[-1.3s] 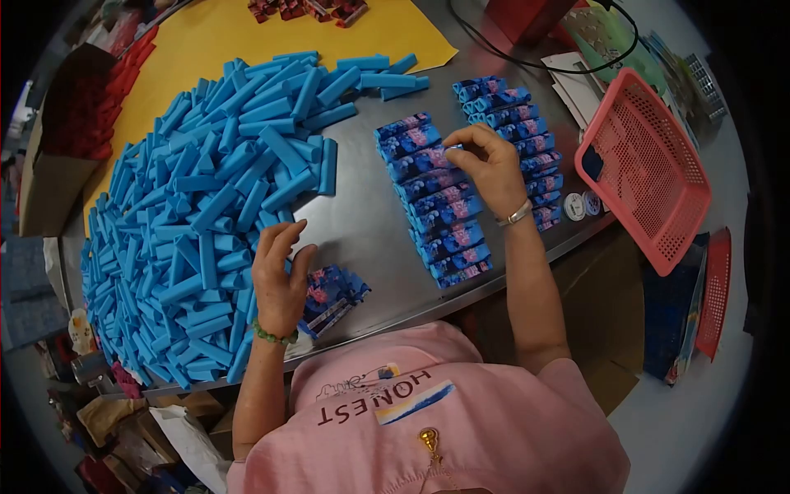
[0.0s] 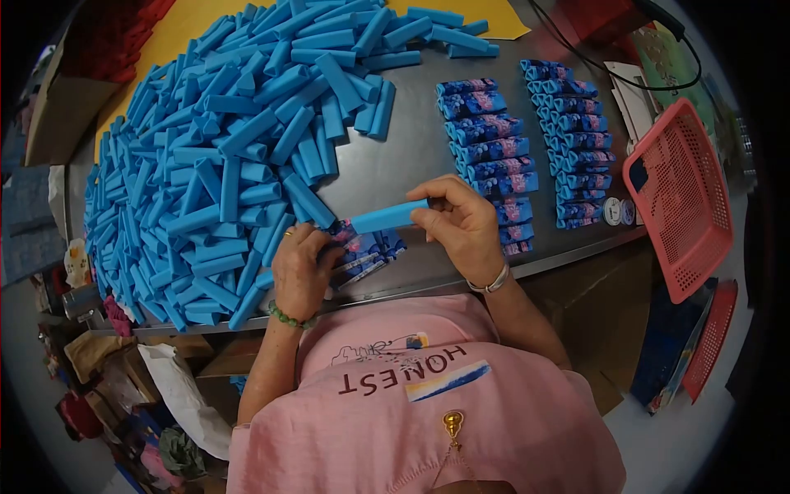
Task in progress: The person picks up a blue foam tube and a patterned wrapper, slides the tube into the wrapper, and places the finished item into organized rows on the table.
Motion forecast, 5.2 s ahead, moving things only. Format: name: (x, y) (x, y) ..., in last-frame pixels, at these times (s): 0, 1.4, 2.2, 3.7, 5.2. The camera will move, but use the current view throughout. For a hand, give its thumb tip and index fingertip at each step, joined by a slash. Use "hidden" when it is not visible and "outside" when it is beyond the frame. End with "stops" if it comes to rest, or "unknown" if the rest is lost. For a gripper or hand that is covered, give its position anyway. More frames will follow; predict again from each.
blue foam tube: (390, 217) (378, 230) (390, 220) hidden hidden
blue and pink patterned wrapper: (339, 241) (369, 233) (390, 220) hidden hidden
blue foam tube: hidden hidden hidden (361, 200) (403, 206)
left hand: (336, 257)/(328, 244) (376, 250)/(376, 222) (397, 242)/(391, 199) (346, 225)/(332, 201) (325, 244)/(318, 242)
right hand: (416, 215)/(410, 197) (409, 212)/(396, 201) (426, 214)/(420, 197) (402, 187)/(379, 184) (424, 207)/(421, 188)

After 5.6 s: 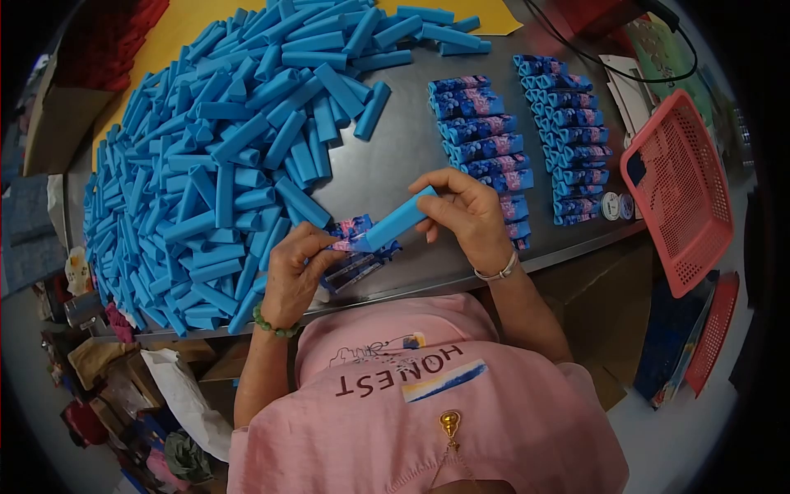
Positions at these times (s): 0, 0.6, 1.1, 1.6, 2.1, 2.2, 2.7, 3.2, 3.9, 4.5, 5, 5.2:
blue foam tube: (400, 219) (375, 222) (373, 231) (527, 236) (510, 232) (510, 232) (510, 232) (510, 232) hidden hidden hidden hidden
blue and pink patterned wrapper: (348, 243) (355, 231) (373, 231) (527, 236) (510, 232) (510, 232) (510, 232) (510, 232) hidden hidden hidden hidden
blue foam tube: hidden hidden hidden hidden (310, 209) (311, 209) (318, 214) (389, 211) (401, 217) (413, 206) (420, 205) (416, 210)
blue and pink patterned wrapper: hidden hidden hidden hidden hidden hidden hidden hidden (334, 230) (348, 230) (354, 230) (360, 236)
left hand: (339, 255)/(337, 249) (357, 246)/(356, 221) (376, 248)/(373, 218) (362, 238)/(366, 207) (287, 226)/(310, 200) (295, 223)/(318, 203) (330, 234)/(326, 192) (341, 255)/(326, 219) (321, 245)/(319, 243) (332, 242)/(332, 240) (343, 248)/(343, 247) (349, 251)/(351, 242)
right hand: (419, 201)/(410, 190) (411, 202)/(393, 191) (402, 215)/(392, 199) (532, 239)/(534, 226) (546, 227)/(552, 212) (539, 224)/(544, 211) (392, 236)/(386, 218) (410, 219)/(408, 192) (434, 212)/(428, 191) (455, 186)/(442, 170) (462, 184)/(450, 168) (452, 190)/(442, 174)

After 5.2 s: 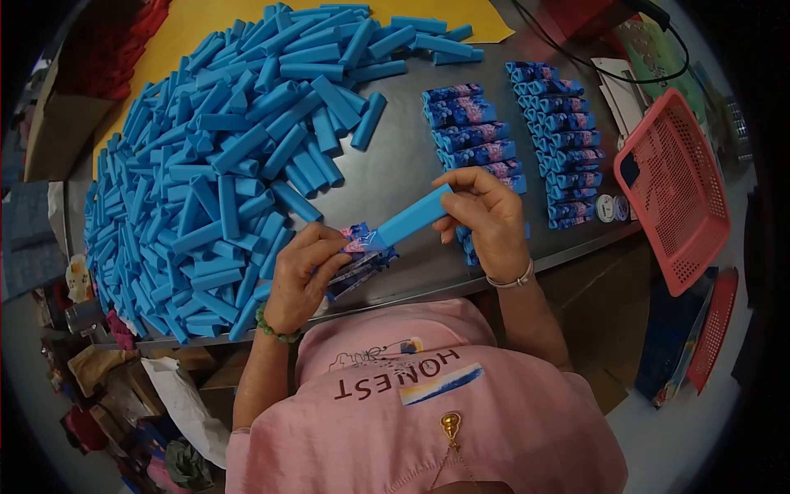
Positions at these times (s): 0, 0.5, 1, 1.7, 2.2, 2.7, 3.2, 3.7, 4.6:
blue foam tube: (411, 217) (374, 237) (374, 240) (499, 211) (503, 205) (503, 205) (503, 205) (503, 205) hidden
blue and pink patterned wrapper: (358, 243) (365, 239) (374, 240) (499, 211) (503, 205) (503, 205) (503, 205) (503, 205) hidden
blue foam tube: (368, 121) (368, 121) (368, 121) (368, 121) (374, 118) (385, 214) (398, 229) (403, 228) (407, 229)
blue and pink patterned wrapper: hidden hidden hidden hidden hidden hidden (336, 252) (339, 245) (360, 240)
left hand: (347, 258)/(349, 249) (360, 251)/(362, 229) (368, 252)/(370, 229) (387, 252)/(388, 226) (379, 143)/(362, 127) (369, 240)/(363, 210) (333, 265)/(325, 253) (324, 252)/(321, 251) (360, 251)/(363, 236)
right hand: (445, 197)/(436, 182) (402, 217)/(389, 207) (402, 226)/(393, 212) (514, 219)/(522, 200) (529, 213)/(539, 198) (415, 216)/(412, 191) (415, 229)/(412, 210) (431, 222)/(426, 201) (427, 219)/(423, 203)

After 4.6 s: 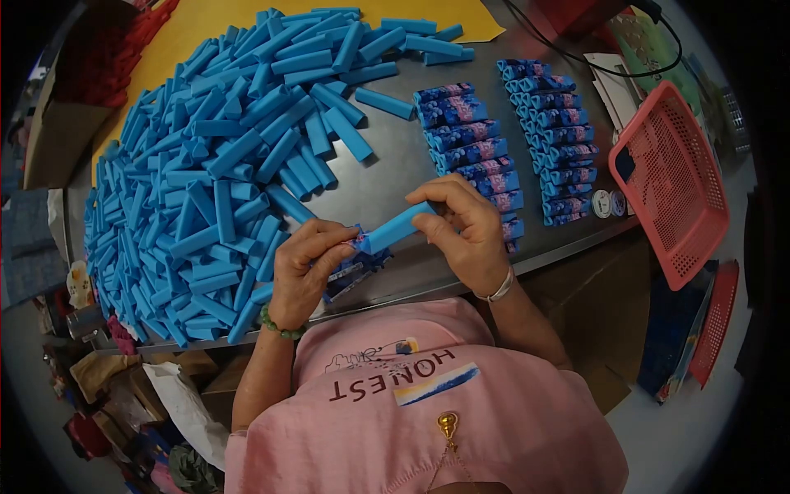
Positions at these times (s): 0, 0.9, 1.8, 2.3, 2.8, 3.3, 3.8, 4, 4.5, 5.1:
blue foam tube: (397, 228) (400, 228) (375, 232) (370, 246) (476, 171) (475, 157) stops
blue and pink patterned wrapper: (353, 241) (352, 255) (355, 242) (369, 246) (475, 171) (475, 157) stops
blue foam tube: (349, 135) (349, 135) (349, 135) (349, 135) (349, 135) (355, 135) (368, 221) (369, 233) (385, 226) (392, 225)
left hand: (352, 251)/(355, 236) (350, 250)/(363, 246) (361, 254)/(359, 232) (372, 257)/(377, 233) (370, 231)/(364, 195) (349, 147)/(365, 121) (371, 247)/(366, 207) (371, 253)/(351, 219) (332, 272)/(318, 254) (320, 256)/(315, 249)
right hand: (418, 218)/(412, 202) (426, 207)/(415, 192) (401, 224)/(393, 206) (397, 226)/(387, 218) (506, 170)/(509, 156) (515, 182)/(518, 166) (370, 239)/(365, 193) (380, 234)/(380, 205) (403, 227)/(406, 210) (411, 229)/(412, 208)

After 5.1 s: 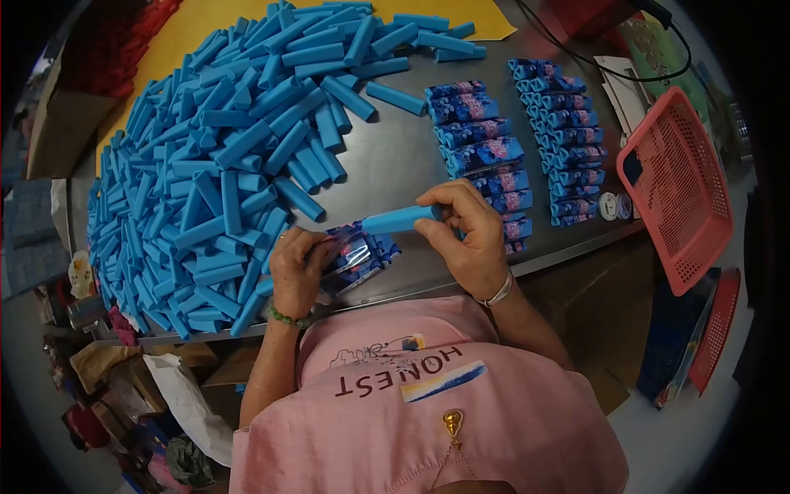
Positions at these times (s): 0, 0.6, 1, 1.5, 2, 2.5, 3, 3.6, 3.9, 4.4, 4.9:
blue foam tube: (402, 220) (404, 219) (409, 215) (383, 227) (385, 228) (496, 182) (503, 185) stops
blue and pink patterned wrapper: (338, 242) (341, 236) (354, 234) (366, 232) (385, 228) (496, 182) (503, 185) stops
blue foam tube: hidden hidden hidden (330, 158) (330, 158) (330, 158) (345, 156) (379, 224) (372, 231) (394, 219) (391, 228)
left hand: (327, 250)/(323, 243) (333, 246)/(330, 249) (348, 250)/(347, 245) (363, 246)/(366, 221) (386, 245)/(386, 218) (349, 213)/(354, 190) (336, 169)/(346, 153) (366, 250)/(360, 223) (359, 251)/(358, 227) (335, 256)/(325, 236) (332, 260)/(321, 242)
right hand: (421, 225)/(423, 204) (434, 214)/(430, 195) (436, 209)/(431, 192) (414, 206)/(399, 197) (416, 218)/(409, 201) (534, 177)/(536, 162) (434, 235)/(429, 222) (402, 230)/(396, 209) (393, 246)/(391, 215) (410, 228)/(410, 206) (411, 233)/(411, 213)

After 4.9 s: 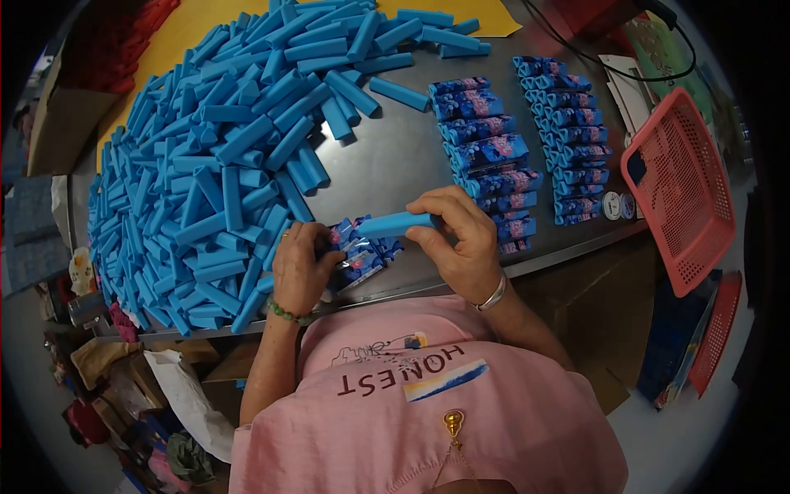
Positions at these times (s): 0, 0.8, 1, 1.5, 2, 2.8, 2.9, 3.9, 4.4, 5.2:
blue foam tube: (395, 225) (383, 250) (386, 244) (424, 206) (397, 217) (392, 220) (414, 210) (486, 129) (489, 152) (489, 152)
blue and pink patterned wrapper: (339, 238) (355, 225) (353, 229) (360, 227) (374, 225) (391, 220) (412, 210) (486, 129) (489, 152) (489, 152)
blue foam tube: (399, 93) (399, 93) (399, 93) (399, 93) (399, 93) (399, 93) (399, 93) (395, 96) (381, 205) (395, 216)
left hand: (334, 257)/(324, 239) (355, 239)/(347, 224) (350, 239)/(342, 233) (344, 235)/(347, 230) (373, 241)/(373, 221) (391, 233)/(390, 209) (398, 224)/(397, 197) (393, 120)/(391, 95) (338, 206)/(354, 193) (318, 238)/(312, 228)
right hand: (414, 230)/(416, 210) (391, 248)/(384, 227) (402, 242)/(395, 221) (453, 197)/(446, 178) (421, 210)/(417, 191) (419, 219)/(419, 194) (443, 208)/(445, 186) (514, 123)/(513, 110) (406, 215)/(392, 187) (420, 221)/(415, 201)

